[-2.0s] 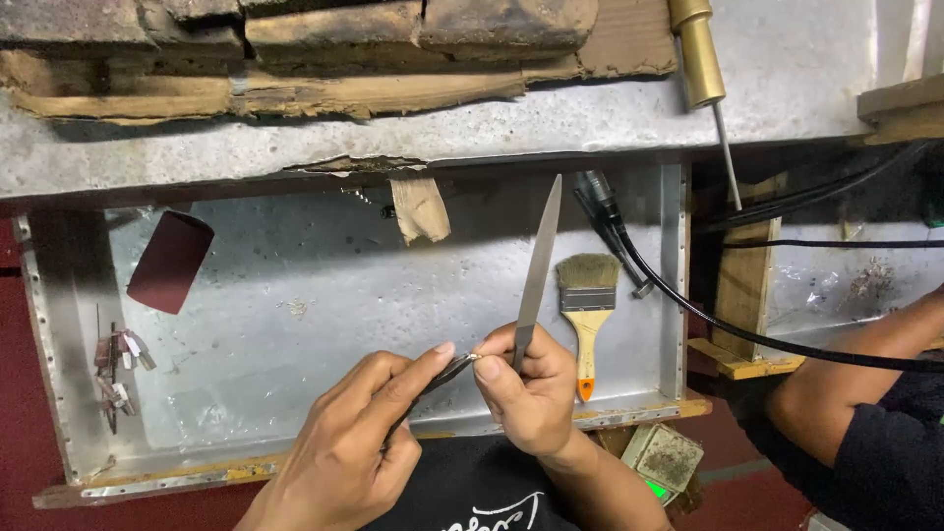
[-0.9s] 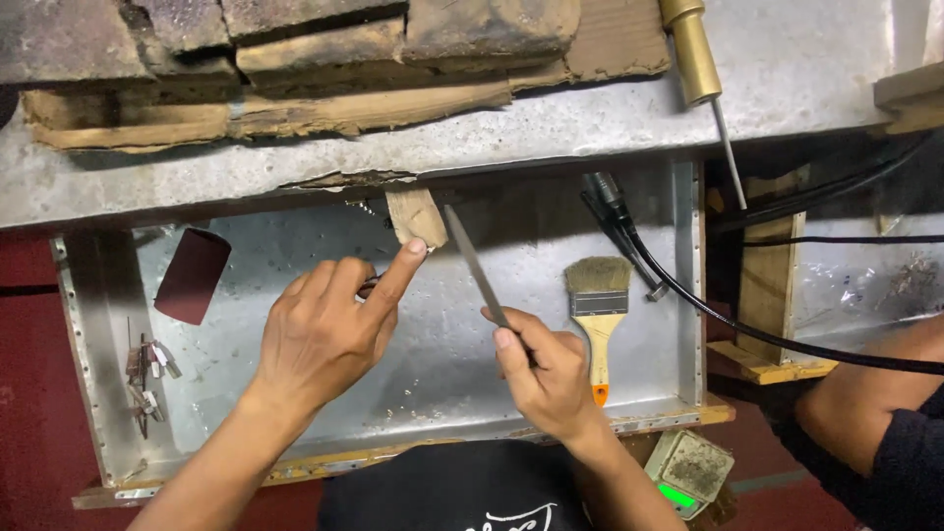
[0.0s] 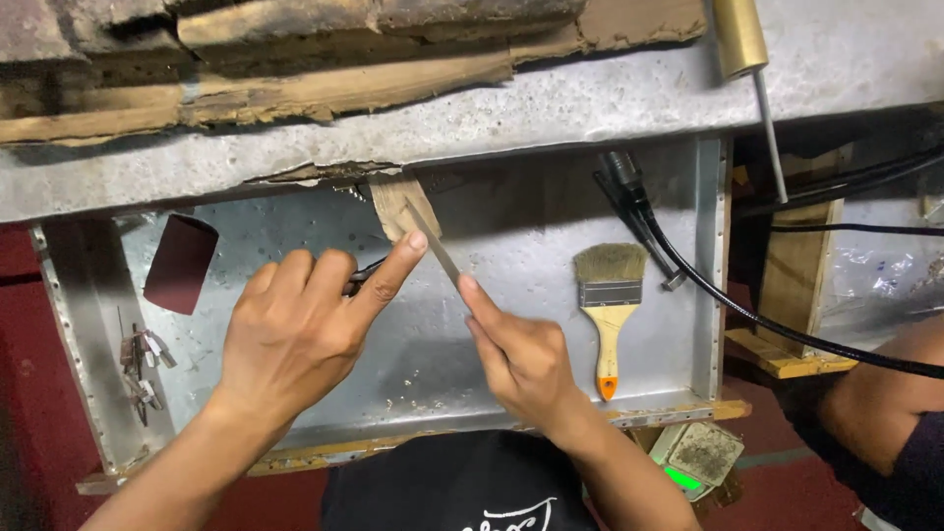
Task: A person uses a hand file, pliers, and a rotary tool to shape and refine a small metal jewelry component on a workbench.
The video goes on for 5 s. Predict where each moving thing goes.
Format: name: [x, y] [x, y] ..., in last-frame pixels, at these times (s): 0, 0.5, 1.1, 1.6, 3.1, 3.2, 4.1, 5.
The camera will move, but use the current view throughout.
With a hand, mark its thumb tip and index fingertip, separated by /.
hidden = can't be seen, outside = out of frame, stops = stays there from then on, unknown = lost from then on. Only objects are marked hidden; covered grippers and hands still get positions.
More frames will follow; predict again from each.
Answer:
flat metal hand file: [454, 276] [463, 295] [469, 298] [446, 263] [457, 273] [459, 282] [443, 249] [438, 252]
right hand: [477, 318]/[470, 286] [486, 340]/[482, 305] [486, 337]/[483, 306] [468, 308]/[465, 275] [479, 308]/[474, 286] [482, 316]/[476, 293] [473, 290]/[462, 267] [463, 299]/[462, 263]

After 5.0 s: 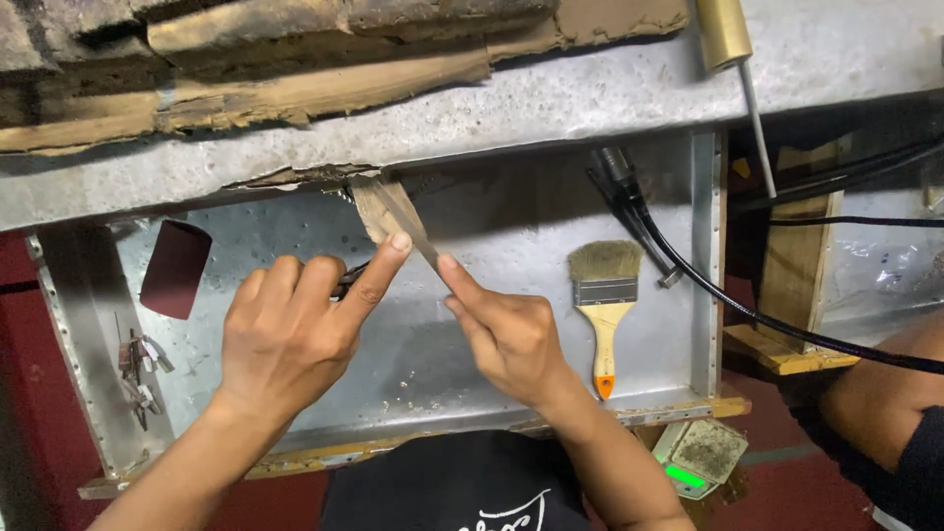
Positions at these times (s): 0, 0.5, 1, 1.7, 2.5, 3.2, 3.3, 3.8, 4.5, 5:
flat metal hand file: [428, 254] [458, 293] [431, 257] [459, 255] [475, 276] [531, 312] [526, 313] [558, 312] stops
dark-handled pliers: [351, 276] [351, 279] [352, 278] [350, 276] [406, 418] [403, 435] [405, 433] [409, 443] [417, 459] [419, 459]
left hand: [323, 273]/[402, 241] [313, 281]/[400, 246] [317, 278]/[400, 241] [322, 273]/[400, 241] [436, 421]/[451, 345] [405, 443]/[440, 377] [406, 441]/[442, 375] [402, 472]/[451, 372] [408, 501]/[462, 384] [416, 506]/[465, 386]
right hand: [454, 300]/[451, 265] [479, 337]/[479, 301] [458, 308]/[458, 270] [477, 305]/[483, 270] [466, 345]/[497, 255] [491, 372]/[480, 364] [486, 373]/[476, 365] [491, 382]/[495, 350] [486, 390]/[480, 366] [487, 401]/[486, 381]

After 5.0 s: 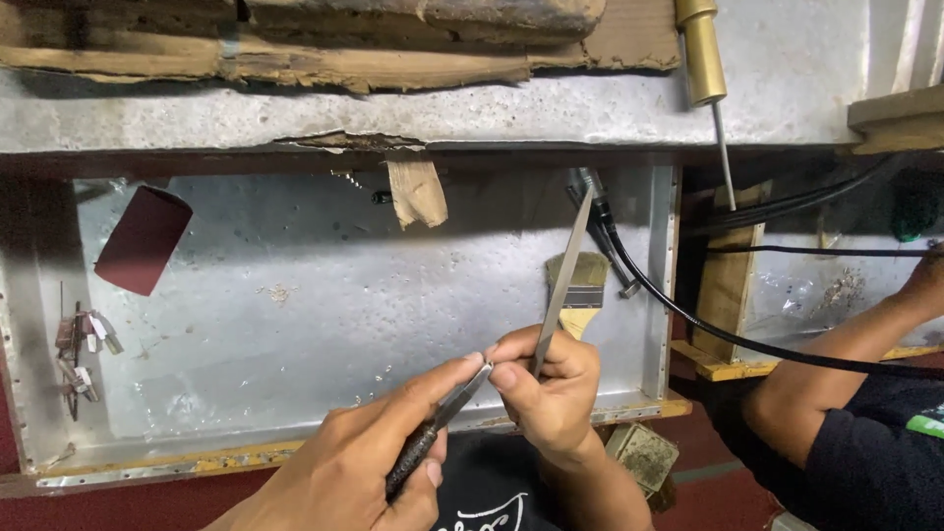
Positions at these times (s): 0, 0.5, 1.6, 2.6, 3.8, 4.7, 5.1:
flat metal hand file: [559, 295] [549, 291] [568, 311] [545, 289] [517, 289] [463, 270] [464, 281]
dark-handled pliers: [432, 423] [431, 427] [433, 408] [433, 410] [411, 357] [363, 241] [366, 242]
tiny silver jewelry piece: [488, 363] [483, 358] [488, 367] [482, 367] hidden [432, 215] [435, 217]
left hand: [429, 467]/[476, 356] [433, 467]/[473, 351] [400, 444]/[464, 367] [408, 448]/[459, 360] [393, 380]/[436, 312] [348, 231]/[421, 206] [344, 234]/[425, 206]
right hand: [498, 370]/[492, 356] [492, 361]/[483, 346] [491, 374]/[493, 354] [499, 362]/[478, 358] [485, 341]/[480, 307] [486, 321]/[478, 278] [482, 327]/[479, 285]

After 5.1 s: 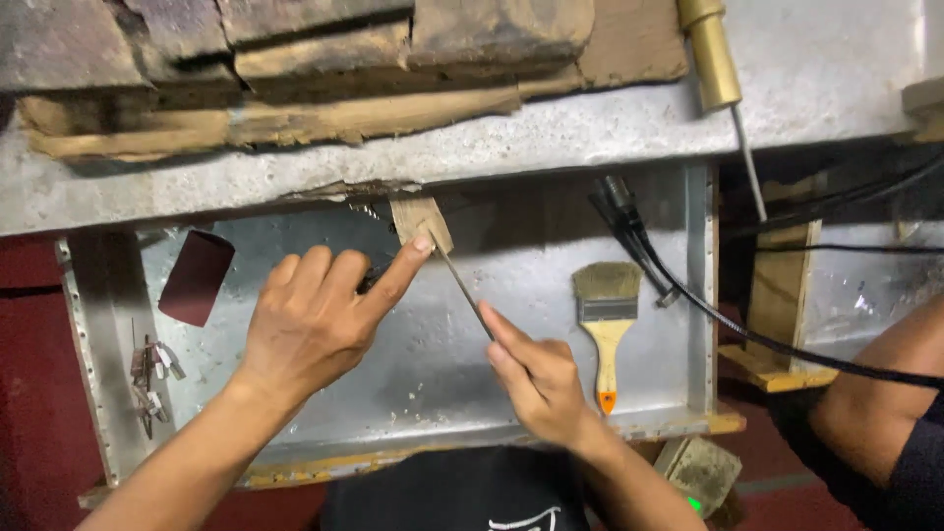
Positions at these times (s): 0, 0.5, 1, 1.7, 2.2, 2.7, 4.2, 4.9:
flat metal hand file: [474, 305] [462, 277] [464, 295] [449, 274] [465, 301] [463, 293] [547, 353] [513, 283]
dark-handled pliers: [369, 277] [372, 270] [371, 270] [370, 272] [368, 278] [369, 274] [425, 417] [412, 379]
tiny silver jewelry piece: [435, 248] hidden hidden hidden hidden hidden [493, 374] hidden
left hand: [349, 271]/[424, 238] [357, 266]/[420, 237] [366, 261]/[421, 236] [358, 264]/[418, 239] [361, 265]/[418, 237] [360, 264]/[418, 239] [416, 452]/[475, 370] [412, 394]/[447, 325]
right hand: [494, 351]/[488, 310] [485, 321]/[479, 283] [477, 334]/[477, 293] [464, 321]/[467, 279] [476, 343]/[479, 304] [475, 334]/[478, 295] [494, 368]/[494, 362] [500, 347]/[490, 303]

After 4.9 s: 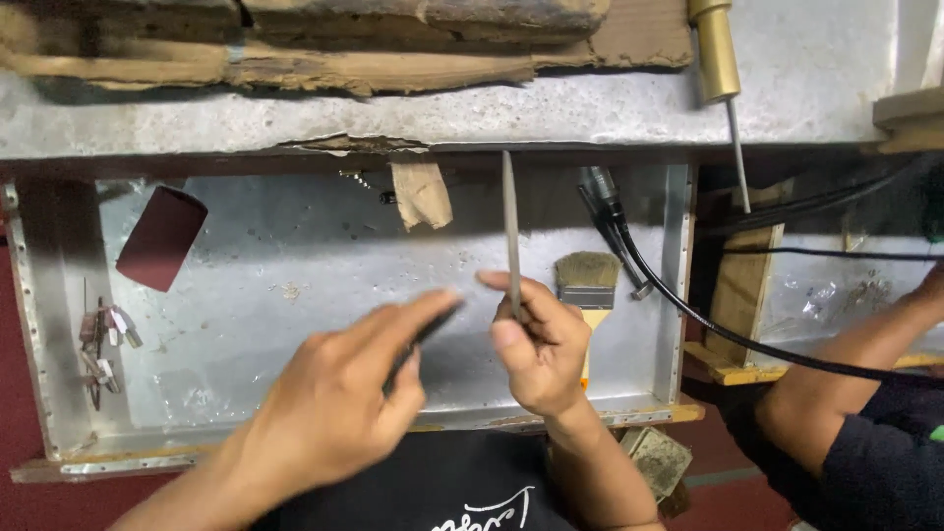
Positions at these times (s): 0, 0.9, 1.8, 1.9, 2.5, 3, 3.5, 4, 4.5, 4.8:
flat metal hand file: [513, 258] [462, 267] [523, 268] [525, 272] [486, 250] [472, 268] [479, 279] [451, 245] [475, 276] [480, 276]
dark-handled pliers: [410, 347] [384, 265] [418, 353] [421, 360] [369, 257] [363, 266] [369, 250] stops
tiny silver jewelry piece: hidden [426, 225] [480, 311] [481, 314] [418, 198] [427, 214] stops
left hand: [407, 363]/[449, 294] [397, 277]/[420, 217] [408, 391]/[461, 312] [411, 397]/[460, 310] [382, 278]/[402, 200] [368, 250]/[406, 208] [348, 237]/[416, 203] stops
right hand: [497, 320]/[487, 279] [469, 316]/[476, 270] [483, 317]/[480, 299] [486, 319]/[484, 304] [493, 302]/[493, 258] [488, 324]/[493, 285] [496, 327]/[497, 291] [481, 296]/[472, 267] [496, 321]/[492, 294] [498, 325]/[496, 291]

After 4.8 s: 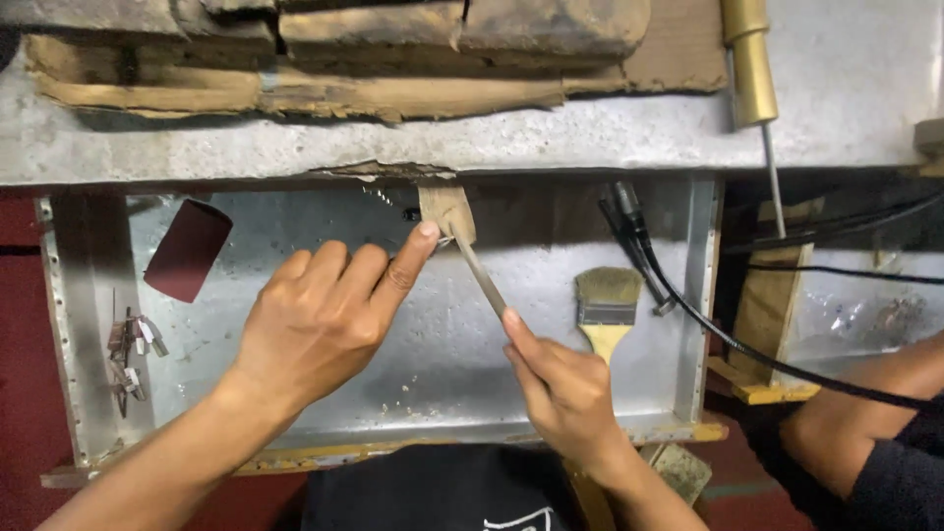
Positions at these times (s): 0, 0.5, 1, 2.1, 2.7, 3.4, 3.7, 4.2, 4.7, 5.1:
flat metal hand file: [496, 298] [474, 272] [476, 285] [484, 281] [464, 267] [531, 350] [550, 348] [574, 316] [484, 299] [477, 296]
dark-handled pliers: [381, 277] [379, 277] [381, 280] [383, 271] [377, 280] [425, 408] [423, 418] [431, 406] [417, 287] [406, 301]
tiny silver jewelry piece: [445, 239] hidden hidden [444, 239] [472, 299] [507, 371] [510, 391] [508, 368] [448, 253] [448, 248]
left hand: [365, 260]/[428, 224] [365, 258]/[428, 223] [371, 257]/[430, 225] [365, 256]/[428, 223] [359, 264]/[421, 231] [428, 429]/[473, 368] [421, 442]/[476, 383] [432, 428]/[478, 370] [414, 314]/[430, 252] [412, 310]/[438, 245]
right hand: [513, 348]/[512, 315] [496, 326]/[493, 291] [496, 328]/[493, 300] [505, 328]/[505, 298] [499, 310]/[486, 287] [498, 380]/[502, 353] [506, 397]/[500, 380] [508, 374]/[509, 352] [487, 358]/[498, 309] [477, 351]/[488, 303]

